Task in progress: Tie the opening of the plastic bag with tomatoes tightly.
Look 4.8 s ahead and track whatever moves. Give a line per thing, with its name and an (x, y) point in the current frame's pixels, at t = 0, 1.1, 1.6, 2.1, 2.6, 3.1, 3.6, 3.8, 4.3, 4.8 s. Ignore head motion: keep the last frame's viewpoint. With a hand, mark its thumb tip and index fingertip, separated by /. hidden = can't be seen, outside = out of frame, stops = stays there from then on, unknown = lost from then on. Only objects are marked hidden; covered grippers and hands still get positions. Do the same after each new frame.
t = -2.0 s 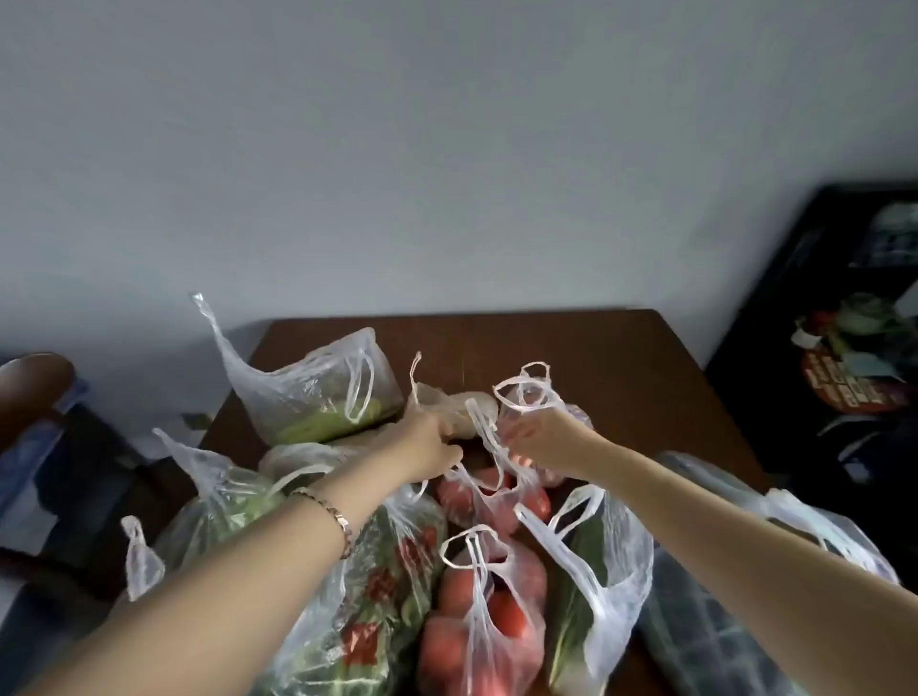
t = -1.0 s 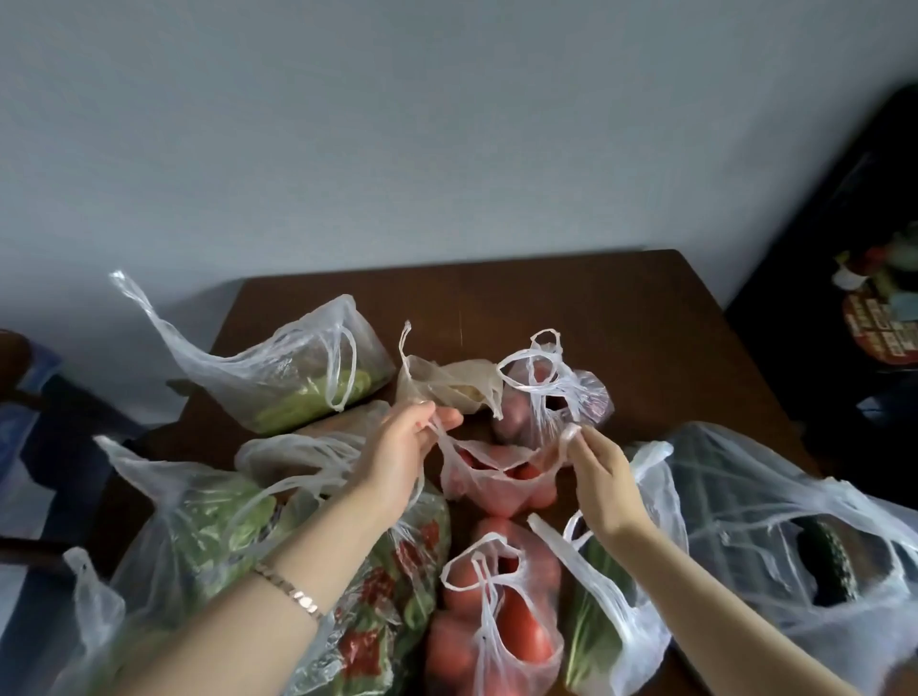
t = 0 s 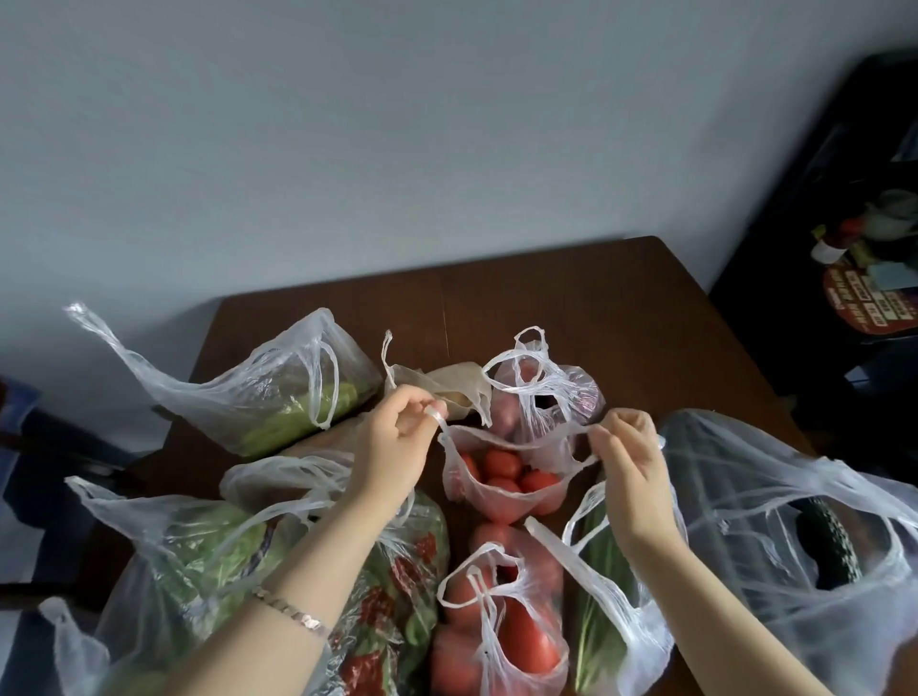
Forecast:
small bag of tomatoes: (505, 476) (500, 475) (505, 483) (513, 494) (502, 488) (504, 475) (505, 474) (512, 468) (514, 474) (496, 484)
left hand: (443, 403)/(443, 414) (492, 428)/(511, 419) (494, 446)/(494, 466) (496, 464)/(485, 470) (497, 455)/(474, 459) (466, 444)/(471, 438) (425, 439)/(428, 436) (480, 441)/(501, 435) (481, 422)/(501, 465) (461, 410)/(479, 441)
right hand: (590, 430)/(571, 450) (488, 444)/(490, 414) (533, 431)/(524, 441) (508, 471)/(512, 465) (508, 487)/(511, 451) (531, 456)/(526, 479) (578, 468)/(589, 473) (545, 404)/(544, 419) (532, 445)/(527, 430) (495, 452)/(487, 460)

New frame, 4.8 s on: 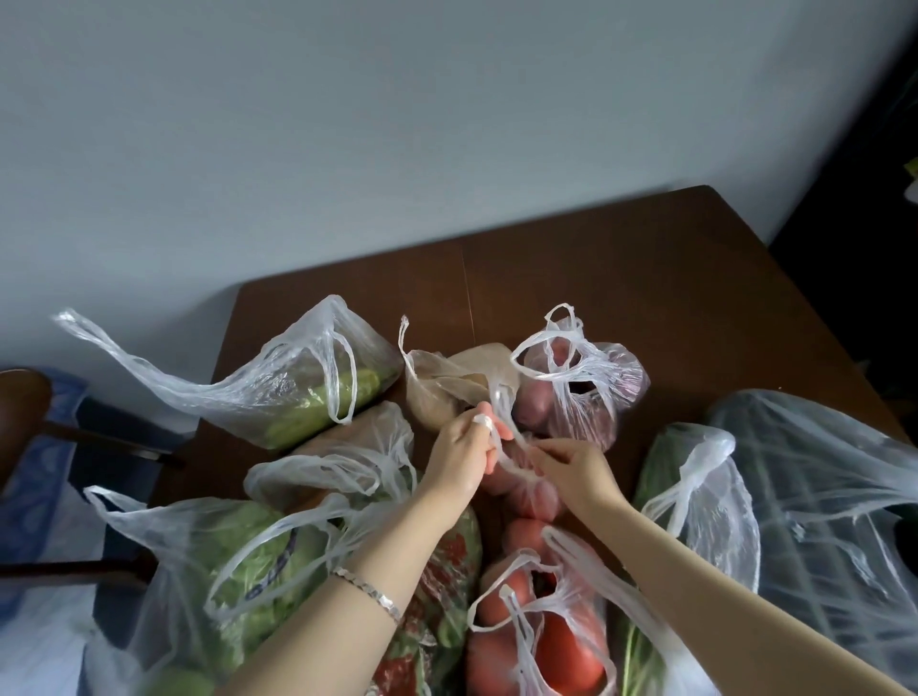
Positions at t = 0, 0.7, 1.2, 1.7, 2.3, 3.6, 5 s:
large bag of tomatoes: (539, 617) (539, 617) (539, 617) (539, 617) (539, 617) (539, 617) (542, 635)
left hand: (486, 406)/(507, 442) (543, 451)/(539, 450) (530, 450)/(524, 457) (529, 461)/(523, 475) (533, 461)/(531, 465) (485, 436)/(493, 440) (486, 552)/(486, 575)
right hand: (526, 448)/(518, 459) (542, 448)/(534, 468) (528, 447)/(537, 429) (523, 474)/(524, 468) (542, 491)/(527, 472) (523, 594)/(482, 537) (581, 502)/(576, 518)

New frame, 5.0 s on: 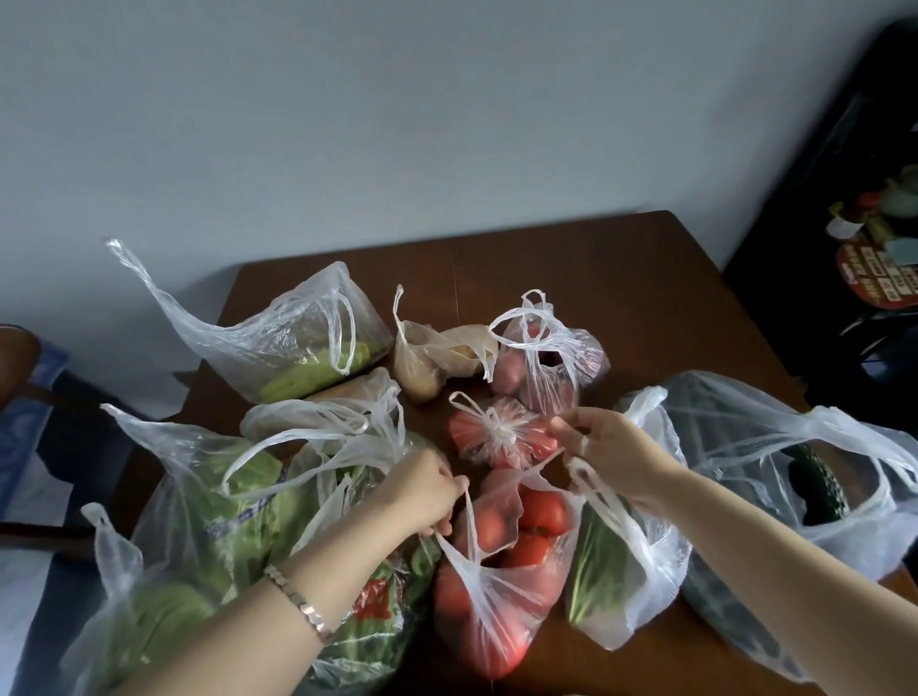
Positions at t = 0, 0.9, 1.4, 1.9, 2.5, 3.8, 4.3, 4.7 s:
large bag of tomatoes: (503, 567) (537, 515) (554, 521) (546, 538) (548, 537) (548, 529) (546, 520) (550, 533)
left hand: (460, 474)/(459, 490) (489, 447)/(478, 472) (536, 448)/(549, 429) (572, 476)/(559, 458) (571, 457)/(562, 472) (520, 453)/(533, 453) (502, 464)/(503, 473) (561, 488)/(562, 487)
right hand: (541, 422)/(537, 436) (611, 441)/(579, 442) (573, 421)/(588, 435) (556, 492)/(529, 485) (568, 457)/(566, 505) (589, 451)/(572, 472) (616, 464)/(605, 487) (564, 433)/(552, 451)

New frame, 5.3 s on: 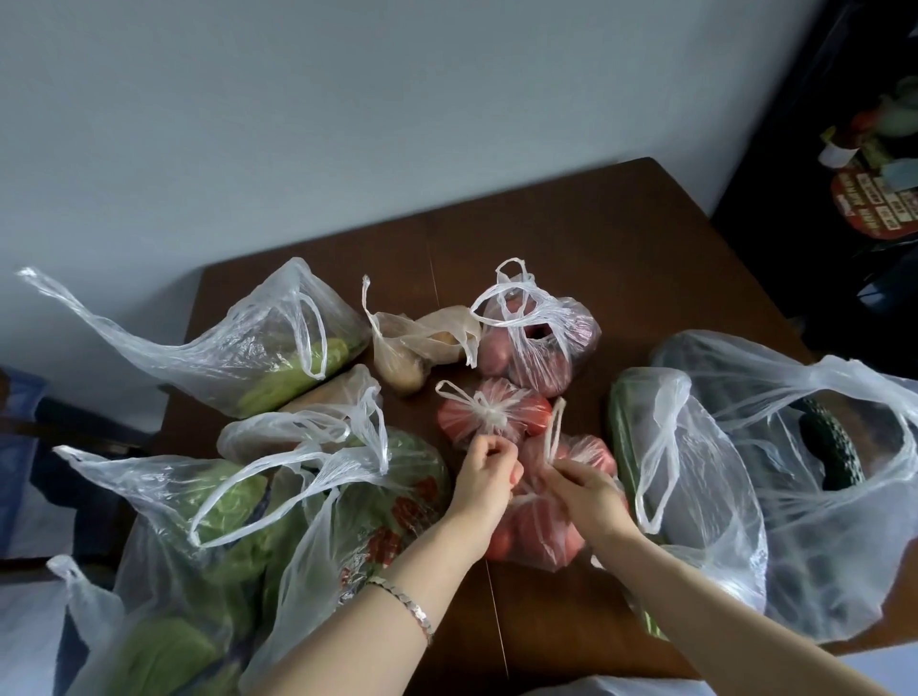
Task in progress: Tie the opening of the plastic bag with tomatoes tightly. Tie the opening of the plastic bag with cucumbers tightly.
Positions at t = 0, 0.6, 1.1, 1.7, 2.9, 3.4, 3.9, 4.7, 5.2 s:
large bag of tomatoes: (544, 509) (550, 512) (545, 505) (542, 503) (541, 506) (543, 523) (510, 554) (656, 547) (656, 547)
slim bag of green vegetables: (686, 495) (686, 495) (686, 495) (686, 495) (686, 495) (686, 495) (665, 539) (716, 525) (670, 466)
left hand: (514, 445)/(517, 453) (545, 438)/(544, 432) (537, 482)/(534, 476) (532, 484)/(531, 485) (511, 479)/(515, 487) (558, 502)/(538, 481) (531, 518)/(508, 504) (663, 352)/(689, 383) (555, 279)/(596, 280)
right hand: (540, 466)/(531, 473) (531, 481)/(540, 504) (535, 467)/(535, 478) (530, 484)/(526, 471) (541, 510)/(539, 516) (549, 457)/(539, 455) (644, 428)/(639, 408) (718, 428)/(720, 428) (651, 508)/(643, 505)

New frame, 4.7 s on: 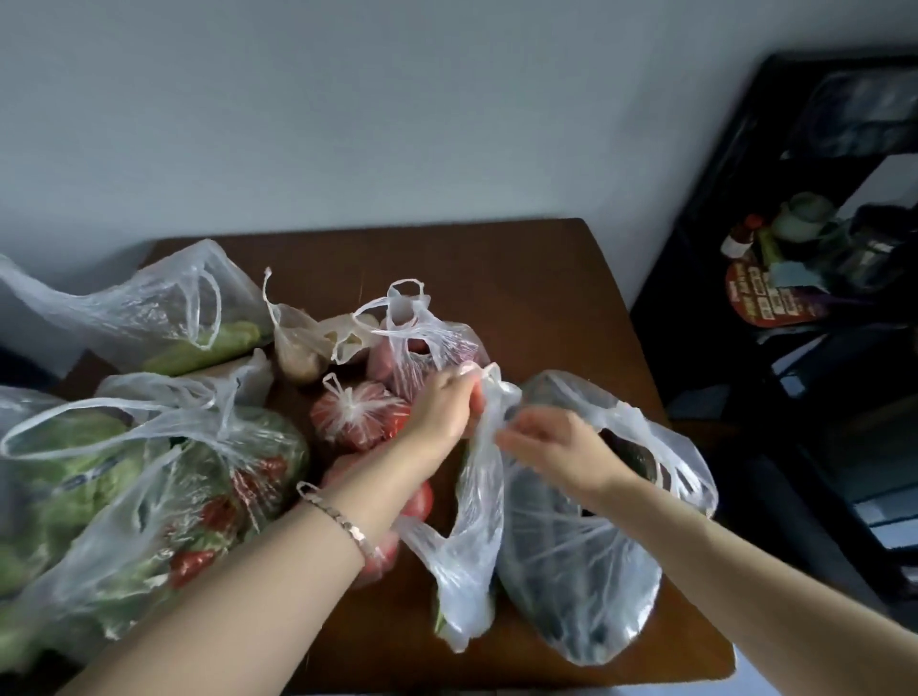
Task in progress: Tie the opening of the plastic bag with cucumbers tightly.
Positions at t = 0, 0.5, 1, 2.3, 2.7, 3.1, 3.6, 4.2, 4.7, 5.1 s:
slim bag of green vegetables: (469, 524) (446, 467) (490, 405) (506, 476) (498, 483) (513, 488) (493, 474) (500, 467) (515, 463) (505, 473)
left hand: (478, 373)/(479, 400) (391, 292)/(419, 299) (418, 296)/(389, 228) (480, 374)/(498, 375) (499, 387)/(510, 386) (490, 416)/(518, 396) (489, 375)/(494, 388) (415, 375)/(420, 386) (497, 402)/(524, 410) (469, 382)/(498, 393)
right hand: (484, 439)/(496, 442) (432, 505)/(432, 504) (542, 306)/(520, 342) (524, 364)/(501, 391) (477, 386)/(461, 413) (512, 406)/(509, 388) (504, 424)/(485, 387) (591, 410)/(603, 444) (530, 357)/(506, 361) (514, 402)/(498, 415)

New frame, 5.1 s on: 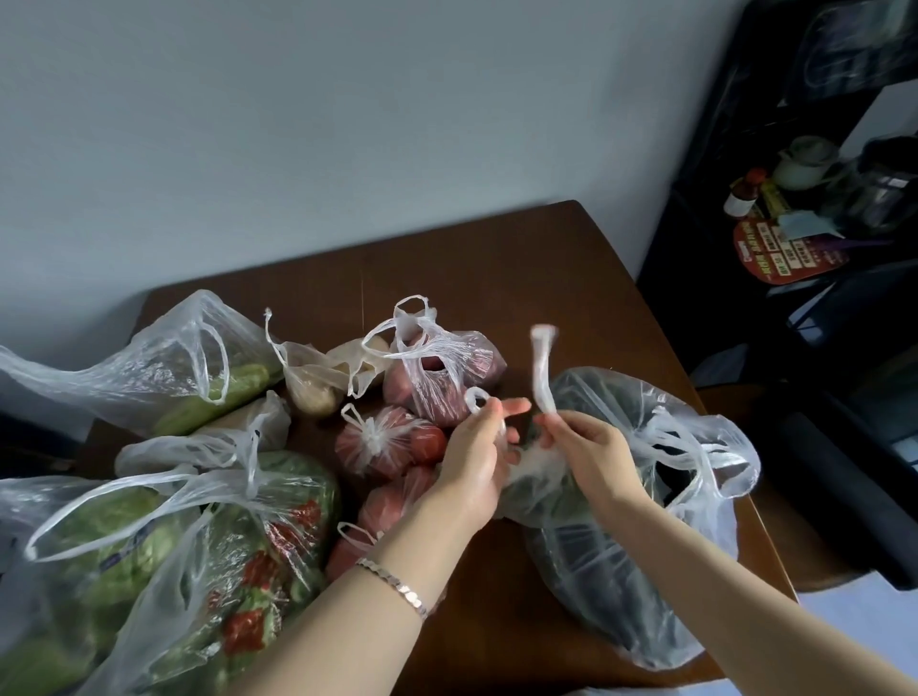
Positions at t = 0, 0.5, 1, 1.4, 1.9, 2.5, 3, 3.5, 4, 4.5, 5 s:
slim bag of green vegetables: (545, 485) (516, 530) (524, 538) (531, 541) (524, 543) (531, 540) (513, 532) (509, 526) (492, 506) (506, 520) (509, 473)
large bag of dark cucumbers: (638, 524) (638, 524) (638, 524) (638, 524) (638, 524) (638, 524) (638, 524) (638, 524) (638, 524) (638, 524) (707, 499)
left hand: (494, 399)/(527, 407) (506, 379)/(523, 390) (531, 461)/(515, 490) (530, 467)/(519, 502) (530, 468)/(530, 487) (514, 488)/(522, 479) (527, 448)/(535, 460) (490, 435)/(495, 467) (455, 410)/(471, 435) (514, 427)/(512, 410) (623, 399)/(644, 382)
right hand: (545, 414)/(531, 430) (504, 472)/(537, 508) (534, 453)/(522, 463) (521, 455)/(545, 445) (532, 476)/(522, 472) (528, 476)/(538, 468) (527, 469)/(509, 455) (525, 481)/(543, 499) (511, 455)/(503, 422) (609, 437)/(649, 386) (722, 376)/(699, 377)

